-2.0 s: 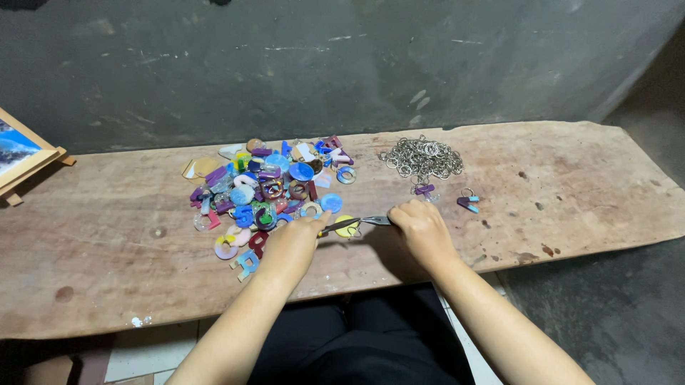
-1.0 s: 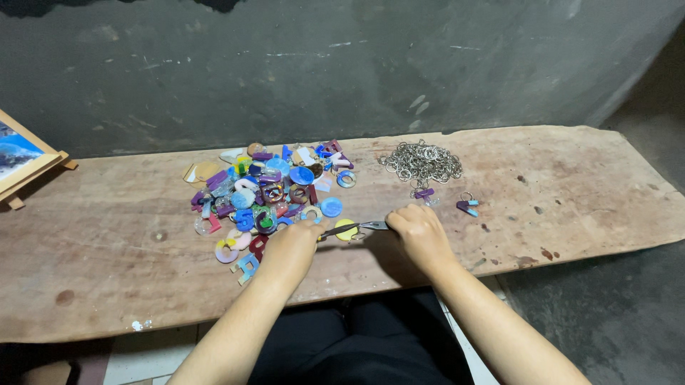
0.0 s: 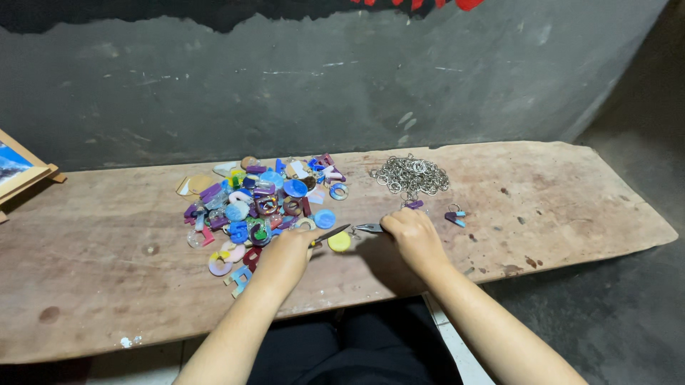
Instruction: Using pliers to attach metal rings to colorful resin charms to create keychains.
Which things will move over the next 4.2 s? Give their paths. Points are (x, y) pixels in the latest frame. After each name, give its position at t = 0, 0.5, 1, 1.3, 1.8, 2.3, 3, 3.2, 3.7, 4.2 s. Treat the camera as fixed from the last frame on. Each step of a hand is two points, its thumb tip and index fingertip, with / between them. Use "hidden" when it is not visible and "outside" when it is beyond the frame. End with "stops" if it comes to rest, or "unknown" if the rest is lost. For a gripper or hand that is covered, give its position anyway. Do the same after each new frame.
left hand: (306, 249)/(324, 239) (304, 246)/(322, 242) (309, 250)/(321, 247) (308, 250)/(322, 243) (307, 252)/(317, 251) (301, 249)/(310, 253) (303, 245)/(309, 253) (302, 243)/(307, 248) (302, 233)/(306, 235) (303, 231)/(306, 231)
right hand: (389, 222)/(384, 227) (388, 223)/(383, 228) (388, 224)/(385, 231) (386, 227)/(383, 233) (386, 227)/(384, 234) (386, 229)/(385, 235) (378, 243)/(381, 237) (378, 242)/(379, 238) (386, 234)/(381, 238) (382, 238)/(382, 240)

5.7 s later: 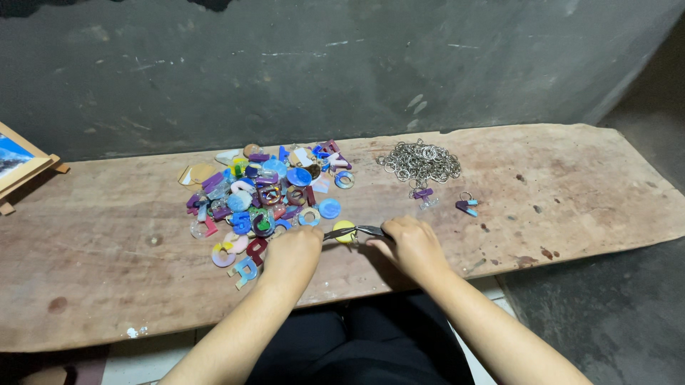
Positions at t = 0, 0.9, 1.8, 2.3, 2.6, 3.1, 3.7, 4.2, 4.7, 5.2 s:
black and yellow handled pliers: (330, 235) (332, 242) (331, 238) (332, 236) (329, 232) (336, 215) (333, 222) (325, 226) (314, 232) (314, 232)
silver-jawed needle-nose pliers: (381, 232) (383, 233) (383, 234) (382, 236) (385, 234) (400, 231) (401, 232) (398, 235) (395, 242) (391, 242)
yellow round resin charm: (344, 231) (344, 231) (344, 231) (344, 231) (344, 231) (344, 231) (344, 231) (350, 235) (359, 231) (359, 234)
metal key ring with chain: (354, 240) (352, 244) (352, 240) (356, 238) (361, 231) (373, 228) (375, 232) (370, 234) (368, 240) (368, 241)
left hand: (305, 233)/(311, 245) (309, 243)/(314, 255) (305, 240)/(312, 252) (307, 236)/(312, 249) (302, 234)/(304, 245) (319, 220)/(318, 224) (331, 232)/(312, 206) (346, 244)/(346, 239) (355, 223)/(364, 221) (357, 226)/(362, 227)
right hand: (375, 243)/(383, 232) (384, 237)/(389, 234) (373, 245)/(384, 232) (370, 247)/(384, 241) (374, 244)/(389, 245) (387, 239)/(402, 243) (389, 239)/(402, 243) (383, 241)/(396, 244) (381, 249)/(390, 250) (376, 250)/(386, 251)

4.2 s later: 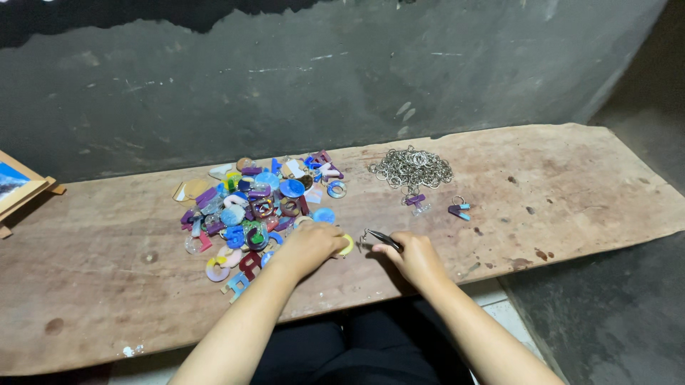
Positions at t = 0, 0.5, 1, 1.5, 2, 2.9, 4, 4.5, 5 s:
black and yellow handled pliers: (311, 239) (297, 246) stops
silver-jawed needle-nose pliers: (391, 242) (388, 249) (384, 250) (382, 251) (378, 253) (374, 252) (372, 256) stops
yellow round resin charm: (344, 244) (351, 240) (350, 243) (356, 245) (354, 250) (353, 253) (352, 258) (347, 255) (345, 256)
left hand: (340, 252)/(341, 248) (347, 232)/(356, 230) (348, 235)/(354, 236) (351, 242)/(356, 240) (353, 244)/(354, 241) (349, 242)/(352, 244) (347, 246)/(350, 248) (341, 243)/(344, 245) (342, 246)/(343, 245)
right hand: (376, 248)/(390, 251) (374, 257)/(384, 257) (370, 258)/(379, 258) (367, 260)/(377, 264) (360, 262)/(372, 265) (363, 265)/(376, 250) (359, 269)/(375, 260) (355, 272)/(371, 263) (356, 271)/(372, 269)

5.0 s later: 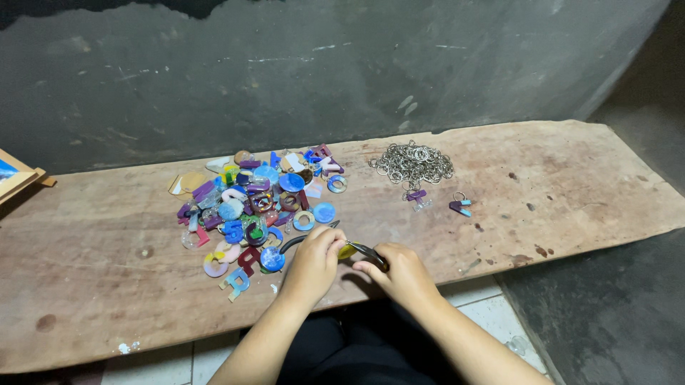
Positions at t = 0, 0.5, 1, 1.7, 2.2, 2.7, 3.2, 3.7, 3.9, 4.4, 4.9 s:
silver-jawed needle-nose pliers: (371, 253) (372, 255) (379, 249) (469, 212) (428, 194) (442, 201) (458, 194) (458, 200) (471, 185) (460, 173) (344, 207)
yellow round resin charm: (346, 251) (346, 252) (351, 249) (447, 209) (458, 205) (470, 201) (482, 196) stops
metal key ring with chain: hidden hidden hidden (460, 199) hidden hidden hidden hidden hidden hidden (485, 206)
purple and clear resin keychain: (416, 196) (416, 196) (416, 196) (416, 196) (411, 198) (428, 210) (437, 204) (440, 202) (456, 187) (459, 184) (463, 180)
purple and blue letter keychain: (460, 205) (460, 205) (460, 205) (460, 205) (460, 205) (462, 201) (465, 197) (467, 192) (469, 191) (474, 186) (481, 180)
left hand: (343, 241)/(345, 241) (344, 244)/(345, 245) (342, 242)/(344, 240) (315, 265)/(317, 259) (316, 267)/(319, 263) (318, 269)/(321, 263) stops
right hand: (357, 266)/(373, 264) (359, 266)/(374, 267) (367, 259)/(381, 261) (457, 214)/(471, 223) (409, 207)/(435, 206) (441, 215)/(443, 204) (449, 204)/(461, 204) (445, 203)/(467, 203) (462, 188)/(482, 195) (457, 180)/(471, 180) (350, 212)/(344, 201)

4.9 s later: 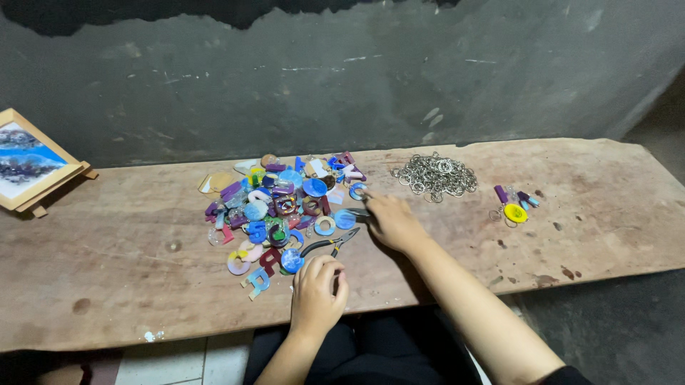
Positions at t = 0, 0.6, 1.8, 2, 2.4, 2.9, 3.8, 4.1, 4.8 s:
silver-jawed needle-nose pliers: (366, 214) (379, 217) (447, 162) (435, 162) (512, 170) (485, 177) (379, 251) (417, 207) (451, 184)
blue marbled O-shaped charm: (358, 191) (371, 211) (359, 246) (360, 246) (362, 246) (365, 245) (366, 245) (365, 248) (366, 252)
left hand: (340, 277)/(341, 270) (334, 265)/(339, 259) (375, 253)/(365, 239) (377, 253)/(366, 239) (376, 255)/(368, 239) (376, 254)/(368, 235) (361, 240)/(361, 242) stops
right hand: (372, 219)/(366, 208) (378, 226)/(377, 218) (432, 161)/(450, 169) (422, 162)/(441, 168) (500, 173)/(524, 183) (479, 182)/(495, 183) (371, 254)/(373, 248) (414, 215)/(420, 208) (433, 192)/(440, 189)

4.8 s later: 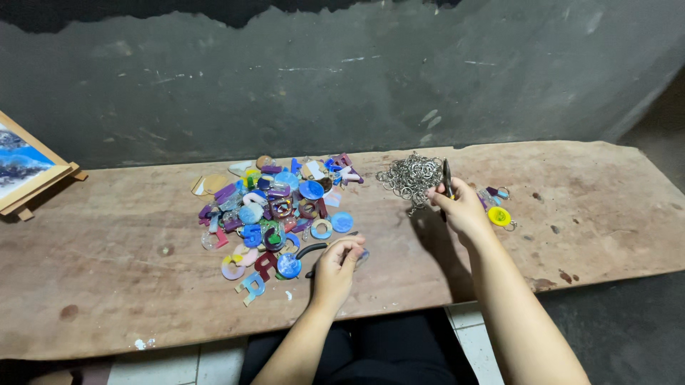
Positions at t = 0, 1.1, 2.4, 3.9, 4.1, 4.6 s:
silver-jawed needle-nose pliers: (447, 186) (431, 202) (435, 187) (420, 218) (409, 228) (392, 242)
blue marbled O-shaped charm: (362, 257) (379, 259) (374, 254) (370, 253) (371, 252) (355, 243)
metal key ring with chain: (424, 201) (407, 222) (415, 207) (405, 222) (393, 241) (379, 260)
left hand: (361, 245)/(360, 250) (371, 236)/(377, 241) (367, 231)/(372, 239) (362, 230)/(367, 240) (362, 230)/(367, 239) (340, 227)/(348, 232)
right hand: (429, 194)/(437, 192) (417, 215)/(424, 210) (423, 199)/(429, 197) (397, 230)/(406, 223) (393, 238)/(399, 230) (386, 256)/(391, 244)

